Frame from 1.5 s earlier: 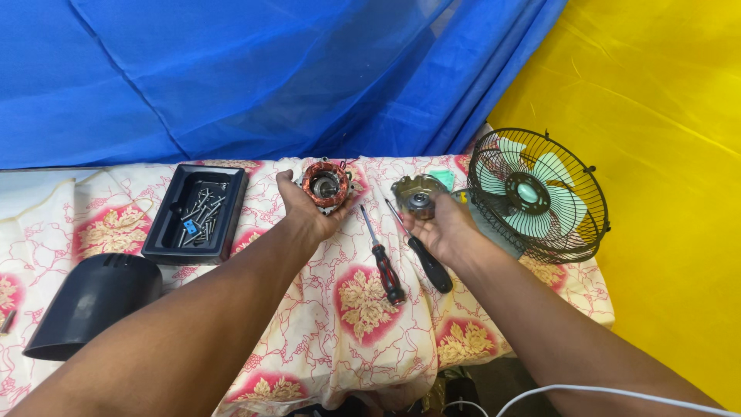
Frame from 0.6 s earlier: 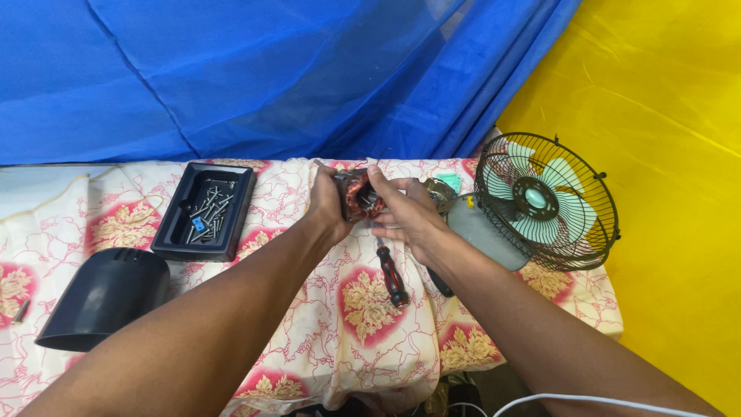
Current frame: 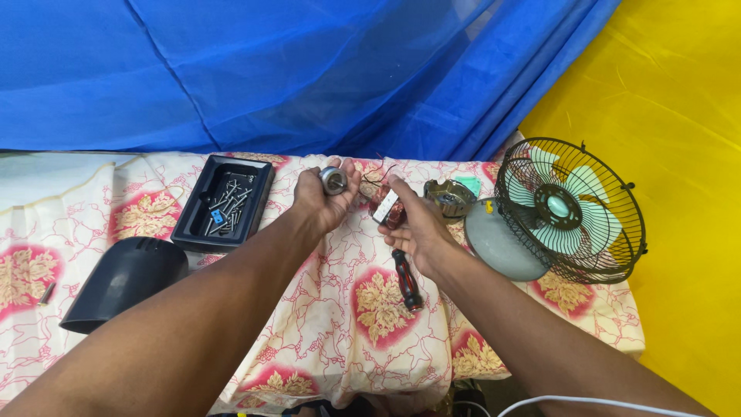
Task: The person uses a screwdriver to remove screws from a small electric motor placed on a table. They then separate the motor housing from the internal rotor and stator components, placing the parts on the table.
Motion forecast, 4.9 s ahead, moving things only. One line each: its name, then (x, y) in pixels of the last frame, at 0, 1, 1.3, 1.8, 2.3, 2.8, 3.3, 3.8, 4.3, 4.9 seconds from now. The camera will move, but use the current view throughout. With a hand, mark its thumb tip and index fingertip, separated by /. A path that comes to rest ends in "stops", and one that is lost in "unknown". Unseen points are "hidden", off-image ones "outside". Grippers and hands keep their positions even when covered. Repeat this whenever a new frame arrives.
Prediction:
copper-wound motor stator: (388, 207) (389, 210) (389, 212) (383, 218) (383, 217) (385, 218) (385, 217) (390, 213) (365, 217) (367, 225)
metal rotor with shaft: (333, 181) (338, 184) (341, 194) (339, 184) (332, 196) (322, 206) (339, 212) (339, 213) (333, 209) (368, 189)
left hand: (318, 169)/(339, 161) (332, 162)/(345, 173) (338, 173)/(348, 182) (348, 175)/(334, 172) (348, 195)/(337, 187) (332, 191)/(325, 195) (337, 191)/(343, 220) (357, 215)/(348, 212) (327, 189)/(340, 215) (375, 194)/(348, 168)
right hand: (392, 181)/(388, 204) (368, 225)/(403, 189) (371, 226)/(400, 183) (373, 237)/(397, 187) (374, 235)/(396, 185) (374, 238)/(396, 185) (375, 236)/(396, 183) (384, 237)/(397, 186) (355, 239)/(375, 184) (368, 204)/(373, 184)

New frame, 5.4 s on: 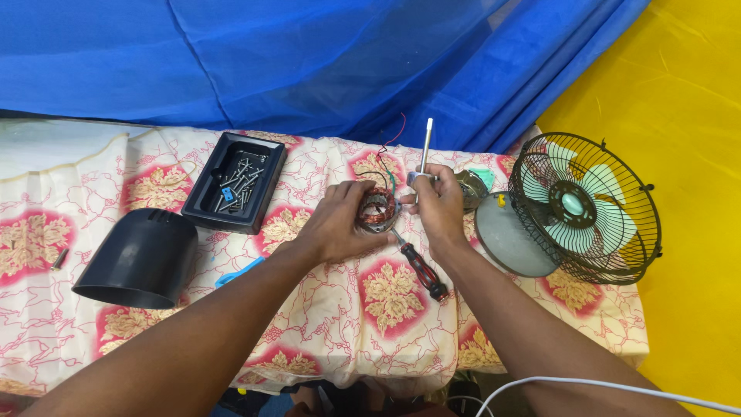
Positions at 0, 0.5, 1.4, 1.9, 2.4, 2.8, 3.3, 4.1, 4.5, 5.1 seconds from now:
copper-wound motor stator: (376, 211) (357, 196) (346, 196) (346, 196) (346, 196) (346, 196) (346, 196) (346, 196) (351, 198) (385, 171)
metal rotor with shaft: (421, 180) (427, 181) (473, 166) (464, 150) (470, 157) (443, 150) (419, 156) (374, 156) (321, 144) (327, 155)
metal motor end cap: (470, 189) (470, 189) (457, 183) (447, 161) (457, 171) (434, 160) (407, 161) (376, 161) (318, 147) (325, 157)
left hand: (391, 239)/(369, 177) (364, 220)/(350, 164) (468, 214)/(437, 175) (455, 193)/(428, 149) (461, 203)/(433, 150) (444, 188)/(415, 137) (416, 192)/(390, 135) (382, 156)/(353, 144) (349, 135)/(302, 138) (349, 152)/(308, 149)
right hand: (417, 178)/(417, 172) (413, 174)/(427, 174) (464, 170)/(475, 163) (455, 154)/(466, 150) (462, 161)/(474, 156) (440, 157)/(450, 146) (412, 164)/(427, 145) (423, 173)/(424, 160) (336, 230)/(361, 182) (392, 165)/(396, 185)

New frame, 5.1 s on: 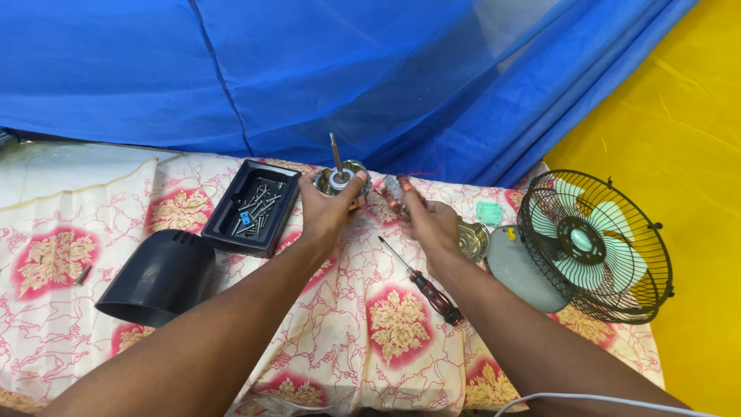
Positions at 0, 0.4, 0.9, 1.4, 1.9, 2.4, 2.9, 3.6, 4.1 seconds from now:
copper-wound motor stator: (395, 197) (444, 194) (440, 212) (450, 201) (444, 194) (423, 184) (397, 199) (395, 202) (411, 189)
metal rotor with shaft: (340, 180) (379, 211) (387, 227) (386, 226) (378, 218) (378, 214) (374, 213) (394, 200) (417, 187)
metal motor end cap: (342, 182) (378, 215) (385, 231) (385, 230) (375, 222) (376, 218) (367, 217) (368, 205) (390, 190)
left hand: (362, 177)/(323, 173) (394, 219)/(374, 193) (401, 239)/(371, 205) (402, 261)/(371, 203) (397, 250)/(366, 197) (390, 243)/(366, 201) (392, 245)/(362, 193) (395, 233)/(371, 179) (421, 217)/(395, 161)
right hand: (403, 191)/(405, 210) (458, 197)/(439, 197) (458, 201)/(439, 201) (480, 186)/(436, 203) (474, 178)/(432, 200) (442, 168)/(421, 182) (387, 217)/(406, 173) (388, 224)/(398, 173) (405, 212)/(416, 165)

